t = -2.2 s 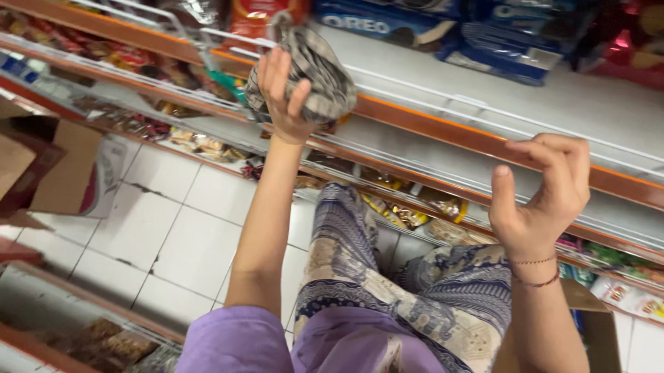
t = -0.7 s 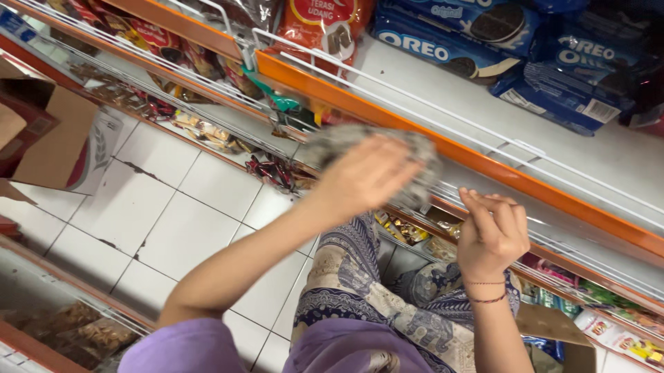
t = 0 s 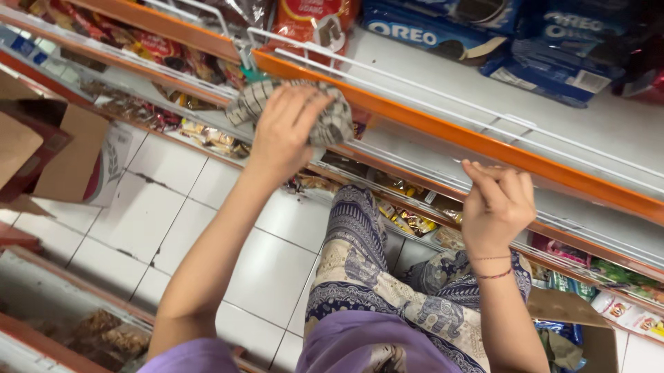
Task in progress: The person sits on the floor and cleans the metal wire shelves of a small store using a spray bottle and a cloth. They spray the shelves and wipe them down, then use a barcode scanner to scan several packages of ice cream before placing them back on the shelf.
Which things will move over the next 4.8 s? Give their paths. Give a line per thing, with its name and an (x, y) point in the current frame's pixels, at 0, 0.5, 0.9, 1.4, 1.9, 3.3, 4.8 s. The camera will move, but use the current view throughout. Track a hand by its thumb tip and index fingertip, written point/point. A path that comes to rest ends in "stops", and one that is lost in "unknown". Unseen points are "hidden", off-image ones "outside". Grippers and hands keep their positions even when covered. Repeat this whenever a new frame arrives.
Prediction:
checkered cloth: (296, 111) (455, 160) (562, 205) outside outside outside (359, 173)
left hand: (305, 134)/(328, 97) (483, 174)/(515, 158) (589, 225)/(637, 214) outside outside outside (370, 184)/(381, 176)
right hand: (473, 170)/(464, 161) (508, 214)/(523, 203) (615, 272)/(640, 269) (658, 319)/outside outside (585, 297)/(599, 292) (390, 217)/(389, 207)

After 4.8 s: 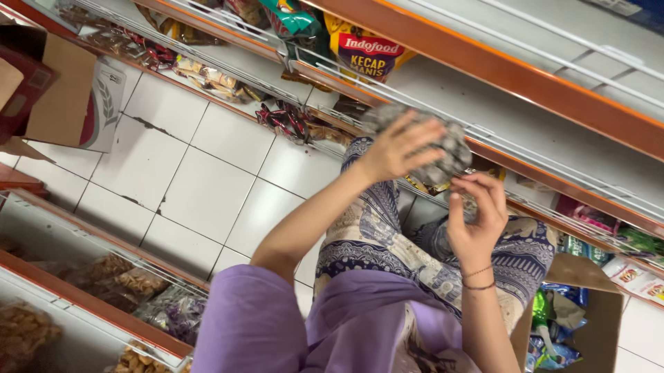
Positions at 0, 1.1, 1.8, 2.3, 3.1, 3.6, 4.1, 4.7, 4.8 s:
checkered cloth: (420, 143) (333, 87) (423, 123) (351, 98) (345, 110) (315, 95) (409, 131) (484, 168) (498, 178)
left hand: (431, 155)/(448, 146) (341, 90)/(366, 88) (432, 136)/(464, 130) (368, 106)/(381, 94) (357, 121)/(375, 100) (320, 110)/(346, 81) (409, 145)/(449, 129) (476, 179)/(524, 175) (490, 185)/(538, 184)
right hand: (457, 192)/(458, 182) (425, 188)/(423, 179) (443, 166)/(460, 135) (445, 172)/(451, 133) (436, 174)/(444, 138) (435, 174)/(442, 137) (443, 178)/(451, 142) (565, 226)/(591, 202) (577, 238)/(609, 216)

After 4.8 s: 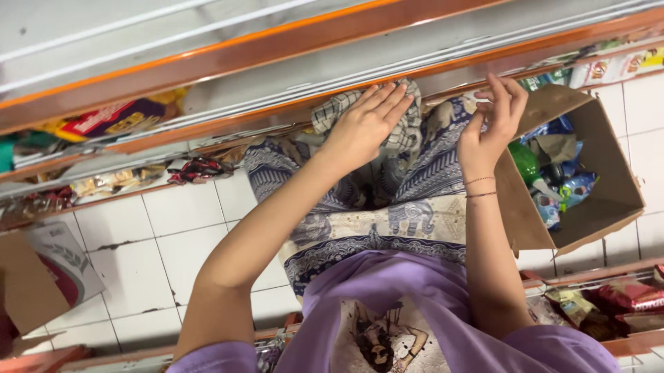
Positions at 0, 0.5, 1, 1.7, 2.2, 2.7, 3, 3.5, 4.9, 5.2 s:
checkered cloth: (371, 116) (469, 95) (559, 77) (619, 64) (517, 58) (591, 41) (497, 76) (317, 109) (367, 181) (478, 228)
left hand: (372, 127)/(407, 95) (478, 106)/(514, 74) (588, 79)/(614, 45) (648, 94)/outside (535, 57)/(593, 25) (614, 50)/outside (518, 77)/(556, 48) (332, 101)/(349, 83) (339, 193)/(355, 141) (504, 222)/(493, 162)
right hand: (482, 113)/(488, 75) (538, 124)/(555, 94) (563, 140)/(594, 117) (566, 157)/(592, 138) (557, 141)/(579, 118) (549, 143)/(570, 120) (524, 131)/(541, 105) (394, 131)/(389, 102) (386, 174)/(361, 138) (508, 226)/(486, 199)

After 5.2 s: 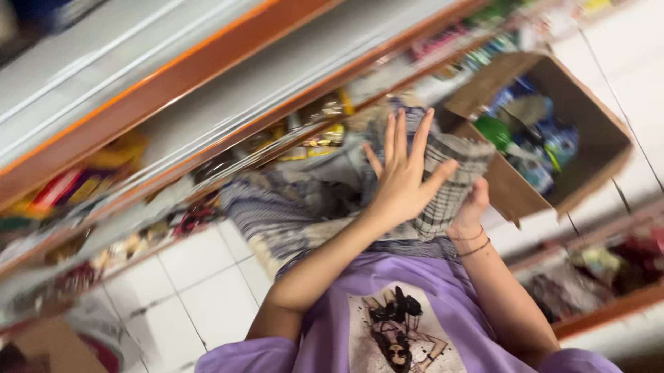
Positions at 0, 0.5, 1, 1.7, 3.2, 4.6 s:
checkered cloth: (450, 181) (577, 181) (568, 182) (548, 200) (611, 245) outside
open cardboard box of supplies: (534, 135) (534, 135) (531, 150) (520, 168) (571, 183) (388, 303)
left hand: (454, 167)/(428, 115) (499, 167)/(496, 147) (470, 145)/(464, 124) (459, 152)/(449, 137) (491, 125)/(485, 128) outside/(169, 357)
right hand: (476, 170)/(451, 152) (568, 185)/(565, 183) (565, 195)/(584, 195) (545, 218)/(556, 221) (641, 248)/(636, 263) (607, 301)/(618, 307)

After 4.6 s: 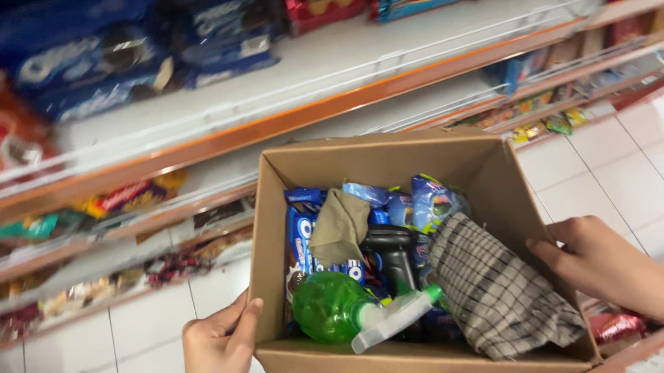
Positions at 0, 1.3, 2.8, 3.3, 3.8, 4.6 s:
checkered cloth: (498, 290) (335, 220) stops
open cardboard box of supplies: (410, 259) (320, 222) (319, 235) (328, 216) stops
left hand: (253, 305)/(251, 284) (218, 296)/(212, 279) (237, 282)/(227, 288) (247, 273)/(231, 274) (215, 186)/(184, 179) (218, 176)/(205, 176)
right hand: (531, 245)/(538, 255) (405, 165)/(418, 170) unknown

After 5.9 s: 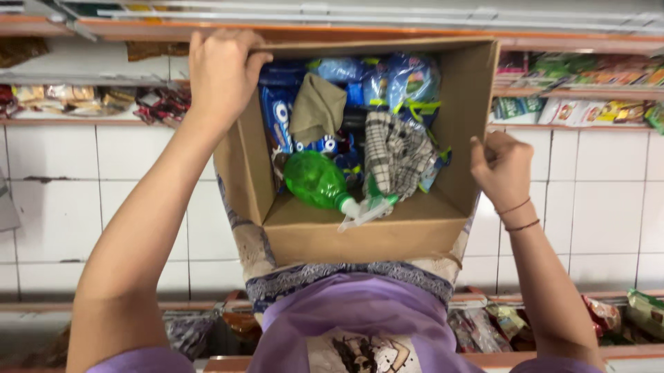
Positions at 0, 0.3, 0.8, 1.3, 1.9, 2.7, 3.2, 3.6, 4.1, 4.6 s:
checkered cloth: (398, 153) (398, 153) (398, 153) (398, 153) (398, 153) (398, 153) (398, 153) (398, 153) (372, 143) (361, 141)
open cardboard box of supplies: (358, 145) (351, 136) (352, 143) (355, 137) (347, 135) (351, 114) (351, 113) (341, 125) stops
green spray bottle: (319, 182) (319, 182) (319, 182) (319, 182) (319, 182) (319, 182) (312, 162) (313, 141) (306, 140) (301, 129)
left hand: (268, 52)/(260, 43) (252, 159)/(211, 109) (286, 219)/(244, 186) (279, 201)/(245, 178) (261, 171)/(235, 162) (251, 120)/(230, 99) (333, 198)/(347, 174) (305, 162)/(304, 133) (296, 128)/(283, 108) (291, 123)/(276, 100)
right hand: (475, 137)/(487, 155) (469, 199)/(477, 154) (447, 208)/(454, 183) (452, 181)/(457, 174) (467, 188)/(472, 183) (456, 159)/(458, 145) (457, 162)/(461, 150) (429, 159)/(430, 146) (403, 146)/(407, 113) (411, 188)/(399, 143)

